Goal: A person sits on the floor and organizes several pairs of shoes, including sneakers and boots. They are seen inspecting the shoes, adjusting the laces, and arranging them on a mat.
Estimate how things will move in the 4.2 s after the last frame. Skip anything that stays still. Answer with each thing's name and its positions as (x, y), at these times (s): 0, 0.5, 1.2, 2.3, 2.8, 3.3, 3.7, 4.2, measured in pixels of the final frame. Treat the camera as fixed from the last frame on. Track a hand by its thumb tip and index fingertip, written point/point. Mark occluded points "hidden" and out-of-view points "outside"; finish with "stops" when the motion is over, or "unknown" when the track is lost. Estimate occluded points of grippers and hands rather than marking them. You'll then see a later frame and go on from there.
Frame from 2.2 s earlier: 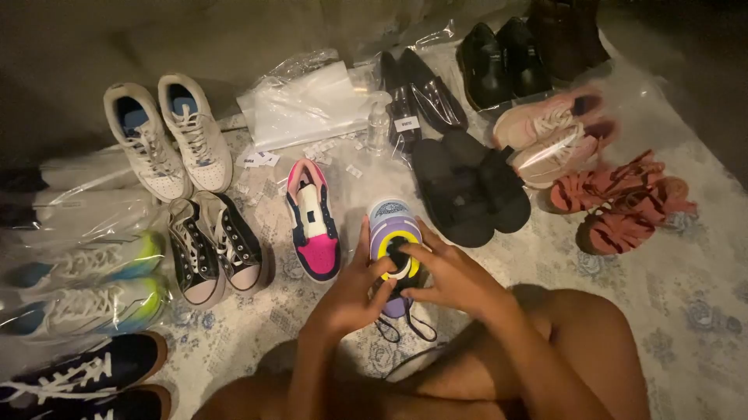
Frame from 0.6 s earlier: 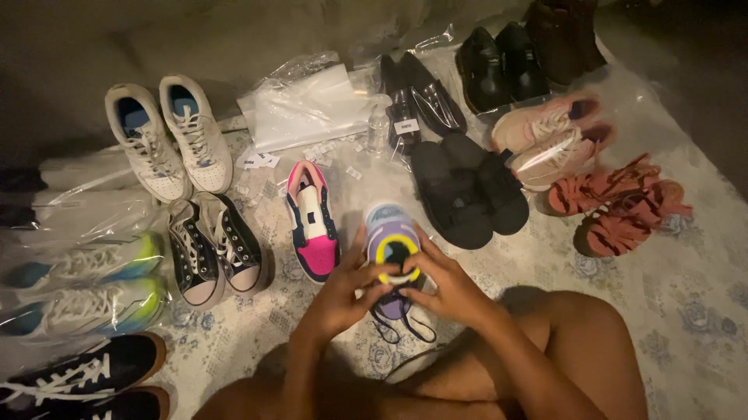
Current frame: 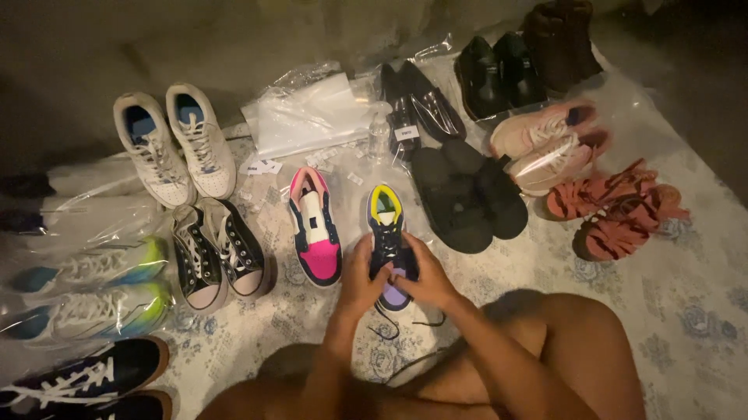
purple and navy sneaker with yellow collar: (389, 246) (390, 241) (386, 239) (386, 232) (384, 232) (386, 232) (392, 234) (379, 262)
left hand: (389, 267)/(370, 234) (410, 280)/(408, 283) (374, 261)/(372, 257) (411, 295)/(403, 269) (408, 289)/(392, 249) (349, 249)/(351, 242) (361, 251)/(337, 208) (370, 293)/(360, 245)
right hand: (395, 281)/(402, 232) (394, 261)/(396, 256) (398, 255)/(402, 263) (412, 223)/(409, 238) (379, 194)/(382, 195) (363, 260)/(410, 219) (389, 268)/(399, 211) (419, 281)/(379, 230)

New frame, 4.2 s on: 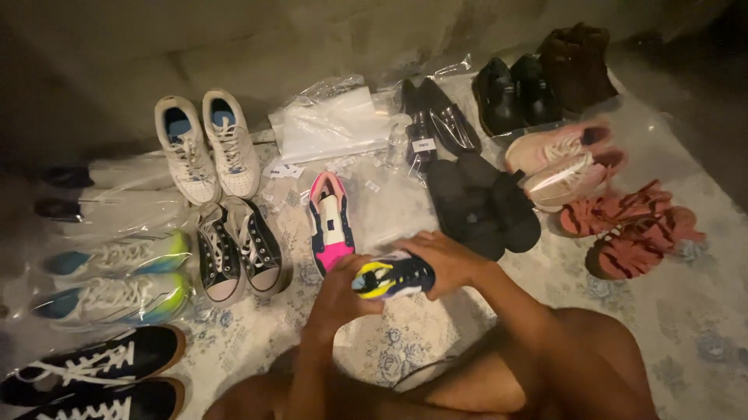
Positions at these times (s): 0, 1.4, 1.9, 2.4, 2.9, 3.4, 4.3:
purple and navy sneaker with yellow collar: (395, 276) (393, 260) (395, 261) (393, 263) (391, 255) (388, 257) (391, 262)
left hand: (384, 307)/(377, 260) (403, 281)/(392, 278) (398, 283)/(379, 266) (384, 278)/(379, 262) (427, 296)/(425, 276) (409, 270)/(412, 280) (363, 247)/(377, 251)
right hand: (433, 298)/(396, 246) (414, 271)/(411, 254) (406, 271)/(418, 258) (404, 270)/(407, 268) (454, 244)/(448, 260) (397, 222)/(397, 243) (436, 235)/(431, 235)

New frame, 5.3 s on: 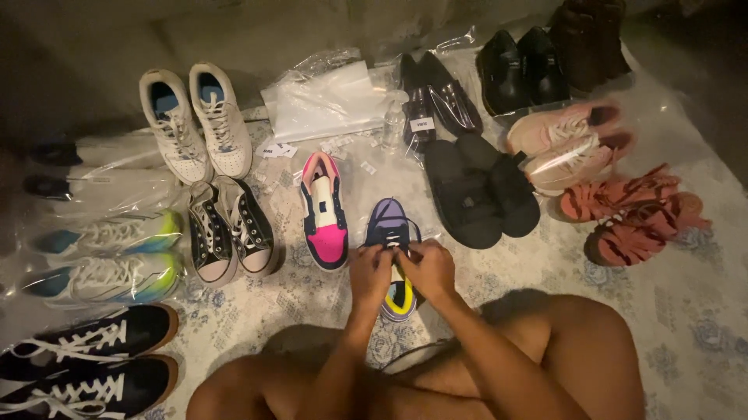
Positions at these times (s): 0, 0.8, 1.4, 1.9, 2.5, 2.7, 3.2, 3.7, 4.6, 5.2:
left hand: (391, 252)/(386, 247) (357, 230)/(364, 233) (395, 230)/(394, 225) (387, 259)/(392, 257) (402, 253)/(390, 242) (403, 254)/(398, 239) (395, 264)/(379, 261) (349, 232)/(343, 248) (304, 223)/(308, 237) (368, 248)/(376, 239)
right hand: (398, 254)/(408, 250) (440, 218)/(435, 216) (390, 263)/(391, 265) (404, 243)/(402, 251) (400, 246)/(397, 248) (405, 246)/(400, 247) (411, 241)/(408, 246) (417, 233)/(412, 237) (466, 206)/(468, 222) (430, 251)/(420, 236)

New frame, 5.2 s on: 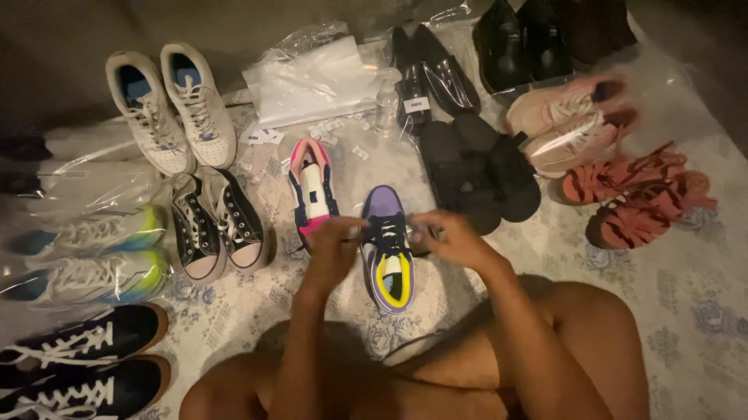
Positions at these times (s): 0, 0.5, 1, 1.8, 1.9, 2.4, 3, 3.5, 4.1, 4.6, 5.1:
left hand: (360, 234)/(367, 225) (390, 259)/(385, 251) (369, 248)/(375, 247) (355, 256)/(360, 261) (356, 255)/(360, 259) (381, 256)/(373, 260) (366, 257)/(372, 263) (360, 258)/(368, 265) (376, 244)/(383, 255) (326, 237)/(333, 251) (278, 285)/(294, 297)
right hand: (423, 236)/(413, 221) (405, 251)/(410, 253) (404, 250)/(398, 248) (414, 252)/(418, 257) (416, 251)/(418, 257) (406, 260)/(409, 254) (411, 252)/(414, 253) (416, 260)/(419, 261) (408, 224)/(404, 237) (453, 206)/(453, 230) (533, 246)/(517, 230)

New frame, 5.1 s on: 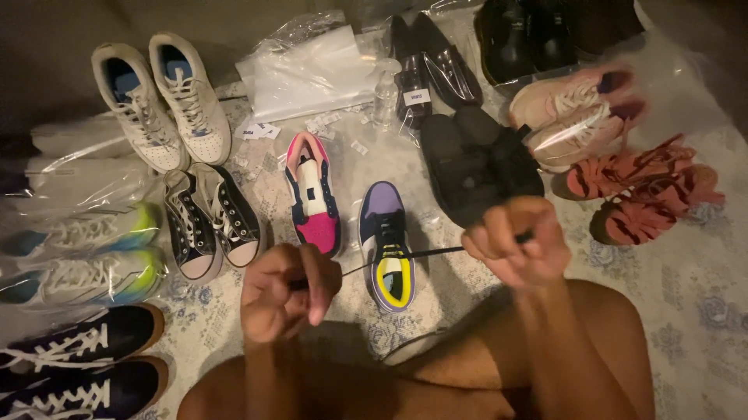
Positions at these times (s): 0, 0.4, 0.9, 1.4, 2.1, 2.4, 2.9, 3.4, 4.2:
left hand: (274, 284)/(291, 297) (319, 267)/(313, 288) (376, 255)/(373, 239) (383, 253)/(378, 256) (364, 246)/(365, 250) (373, 245)/(384, 237) (379, 253)/(386, 256) (385, 250)/(375, 256) (368, 251)/(370, 258)
right hand: (538, 243)/(522, 226) (441, 219)/(463, 236) (394, 270)/(419, 261) (406, 250)/(404, 253) (410, 246)/(410, 250) (407, 248)/(408, 249) (406, 246)/(408, 248) (408, 247)/(411, 250) (409, 249)/(411, 253)

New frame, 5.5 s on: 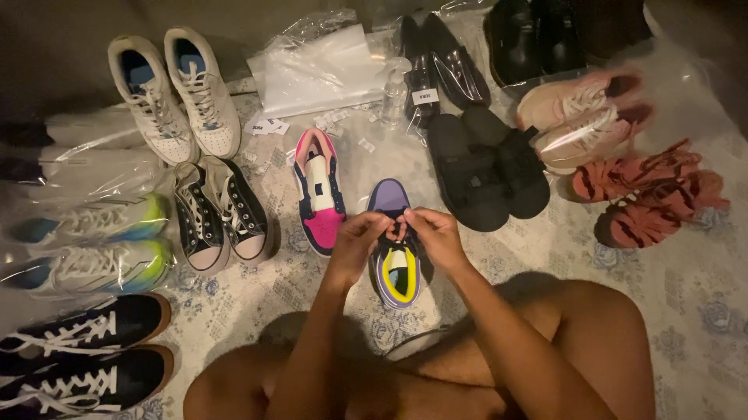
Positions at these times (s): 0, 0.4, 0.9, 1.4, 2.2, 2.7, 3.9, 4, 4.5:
left hand: (385, 218)/(391, 221) (391, 221)/(398, 220) (392, 221)/(388, 217) (392, 222)/(394, 218) (395, 245)/(404, 235) (392, 237)/(389, 226) (376, 225)/(378, 214) (372, 228)/(372, 214) (370, 234)/(372, 226)
right hand: (407, 211)/(400, 219) (393, 223)/(389, 215) (400, 226)/(399, 211) (399, 228)/(397, 218) (411, 211)/(403, 215) (412, 211)/(404, 212) (412, 212)/(406, 221) (418, 209)/(413, 220) (430, 212)/(427, 225)

